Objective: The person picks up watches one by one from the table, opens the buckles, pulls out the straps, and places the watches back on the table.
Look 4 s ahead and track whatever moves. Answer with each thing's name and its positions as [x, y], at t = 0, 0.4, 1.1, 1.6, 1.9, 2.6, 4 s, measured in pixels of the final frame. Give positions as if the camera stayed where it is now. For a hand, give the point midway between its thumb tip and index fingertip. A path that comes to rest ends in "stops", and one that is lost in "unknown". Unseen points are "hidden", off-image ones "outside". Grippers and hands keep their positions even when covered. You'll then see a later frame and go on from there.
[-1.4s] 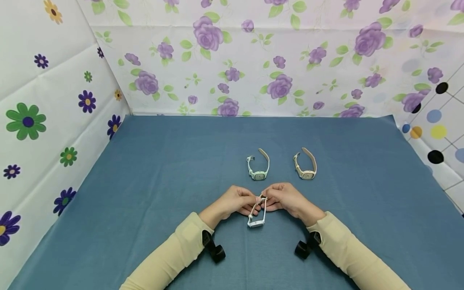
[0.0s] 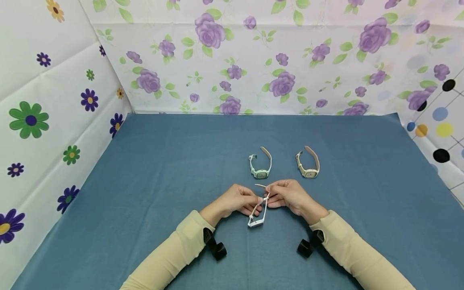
left hand: [259, 201] [260, 199] [259, 201] [259, 202] [258, 203] [257, 199] [253, 190]

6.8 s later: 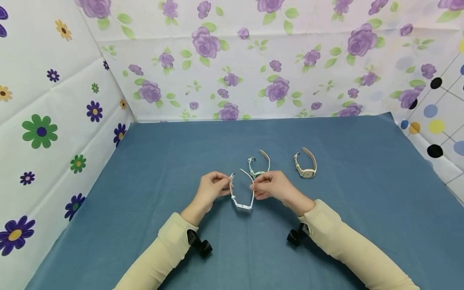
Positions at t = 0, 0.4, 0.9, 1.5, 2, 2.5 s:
white wristwatch: [244, 206] [232, 194] [221, 179] stops
left hand: [228, 178] [219, 167] [208, 157] [209, 154] [212, 157] [214, 161]
right hand: [248, 185] [237, 173] [227, 162] stops

